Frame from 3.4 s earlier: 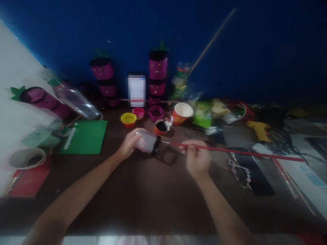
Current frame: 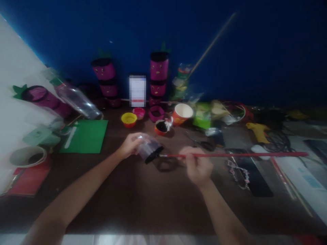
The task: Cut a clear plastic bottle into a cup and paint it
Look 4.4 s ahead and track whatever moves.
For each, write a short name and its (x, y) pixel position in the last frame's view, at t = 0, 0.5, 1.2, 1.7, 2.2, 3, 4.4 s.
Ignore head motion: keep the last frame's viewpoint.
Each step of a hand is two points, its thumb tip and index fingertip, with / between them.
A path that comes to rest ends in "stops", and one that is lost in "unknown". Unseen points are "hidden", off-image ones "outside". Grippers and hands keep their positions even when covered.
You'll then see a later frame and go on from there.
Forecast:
clear plastic cup with black rim: (150, 148) (150, 148) (150, 148) (151, 148) (150, 148) (151, 140) (149, 146)
long red paintbrush: (217, 155) (221, 164) (224, 168) (222, 172) (220, 178) (238, 156) (223, 173)
left hand: (144, 138)/(148, 137) (145, 136)/(148, 138) (145, 136)/(149, 139) (145, 135)/(148, 139) (145, 135)/(148, 140) (141, 133)/(148, 127) (145, 139)/(151, 133)
right hand: (188, 153)/(182, 156) (185, 156)/(180, 158) (187, 158)/(181, 158) (187, 159)/(182, 159) (185, 163)/(180, 163) (212, 145)/(208, 145) (185, 158)/(181, 159)

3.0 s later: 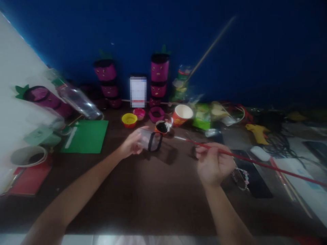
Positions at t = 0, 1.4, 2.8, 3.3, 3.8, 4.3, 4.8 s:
clear plastic cup with black rim: (151, 141) (149, 147) (148, 137) (141, 128) (142, 129) (151, 141) (152, 142)
long red paintbrush: (238, 157) (222, 174) (212, 180) (209, 161) (224, 163) (224, 162) (214, 181)
left hand: (141, 134)/(148, 128) (146, 139)/(151, 134) (136, 127)/(148, 132) (130, 124)/(143, 130) (138, 136)/(144, 129) (140, 140)/(151, 142) (141, 143)/(151, 144)
right hand: (212, 146)/(208, 146) (185, 159)/(181, 160) (195, 169)/(198, 169) (195, 152)/(193, 148) (200, 145)/(200, 142) (197, 148)/(197, 146) (183, 155)/(181, 155)

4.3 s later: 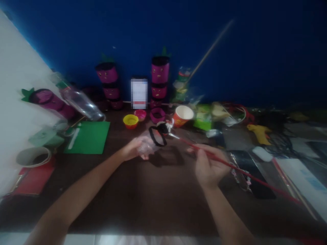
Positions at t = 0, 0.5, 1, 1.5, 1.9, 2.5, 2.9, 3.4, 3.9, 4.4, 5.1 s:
clear plastic cup with black rim: (152, 142) (153, 143) (153, 144) (152, 153) (153, 153) (152, 146) (155, 139) (137, 130) (134, 129) (110, 129) (134, 142)
long red paintbrush: (225, 163) (215, 181) (214, 167) (229, 151) (230, 167) (236, 161) (234, 148) (232, 148) (227, 142) (222, 148) (225, 143)
left hand: (141, 141)/(153, 143) (142, 143)/(153, 145) (143, 138)/(155, 143) (145, 139)/(155, 149) (145, 137)/(155, 150) (143, 138)/(155, 142) (152, 151)/(147, 133) (141, 139)/(137, 131) (140, 137)/(133, 130) (120, 134)/(112, 127) (135, 150)/(130, 136)
right hand: (198, 149)/(197, 146) (184, 156)/(182, 156) (193, 155)/(192, 155) (203, 147)/(196, 150) (200, 158)/(193, 159) (217, 151)/(211, 151) (221, 137)/(215, 141) (212, 137)/(210, 141) (207, 136)/(208, 140) (210, 139)/(205, 140) (208, 135)/(209, 137)

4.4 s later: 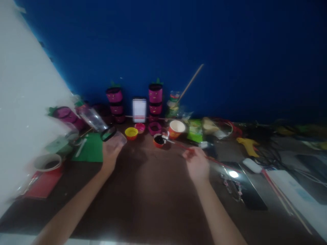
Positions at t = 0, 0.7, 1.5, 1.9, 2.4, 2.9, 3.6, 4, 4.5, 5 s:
clear plastic cup with black rim: (113, 139) (133, 151) stops
long red paintbrush: (205, 156) (207, 152) (196, 116) (190, 115) (189, 114) (206, 114) (198, 119) (189, 113) (189, 113) (190, 110)
left hand: (122, 143)/(115, 137) (134, 159)/(130, 145) stops
right hand: (195, 148)/(192, 150) (194, 145)/(195, 147) (188, 117)/(190, 120) (185, 117)/(184, 120) (184, 115)/(185, 119) (197, 114)/(199, 118) (189, 122)/(189, 124) (182, 115)/(182, 120) stops

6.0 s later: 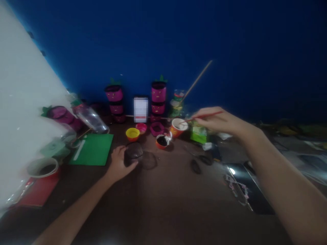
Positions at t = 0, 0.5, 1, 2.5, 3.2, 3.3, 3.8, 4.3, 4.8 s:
long red paintbrush: (201, 116) (200, 116) (191, 112) (200, 115) (206, 123) (207, 124) (213, 129) (225, 137) (204, 159)
right hand: (196, 119)/(192, 121) (190, 118)/(190, 123) (184, 110)/(187, 119) (194, 118)/(191, 122) (200, 124)/(195, 126) (201, 125)/(196, 127) (210, 130)/(200, 132) (217, 135)/(210, 138) (199, 153)/(191, 142)

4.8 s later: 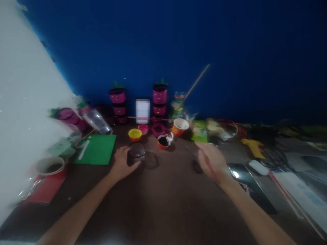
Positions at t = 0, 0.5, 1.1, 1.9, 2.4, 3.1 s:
long red paintbrush: (205, 158) (200, 155) (207, 161) (178, 144) (169, 142) (169, 143)
right hand: (200, 152)/(192, 142) (199, 158)/(190, 149) (200, 157)/(196, 147) (182, 145)/(183, 144) (177, 141)/(176, 142) (177, 143)/(177, 143)

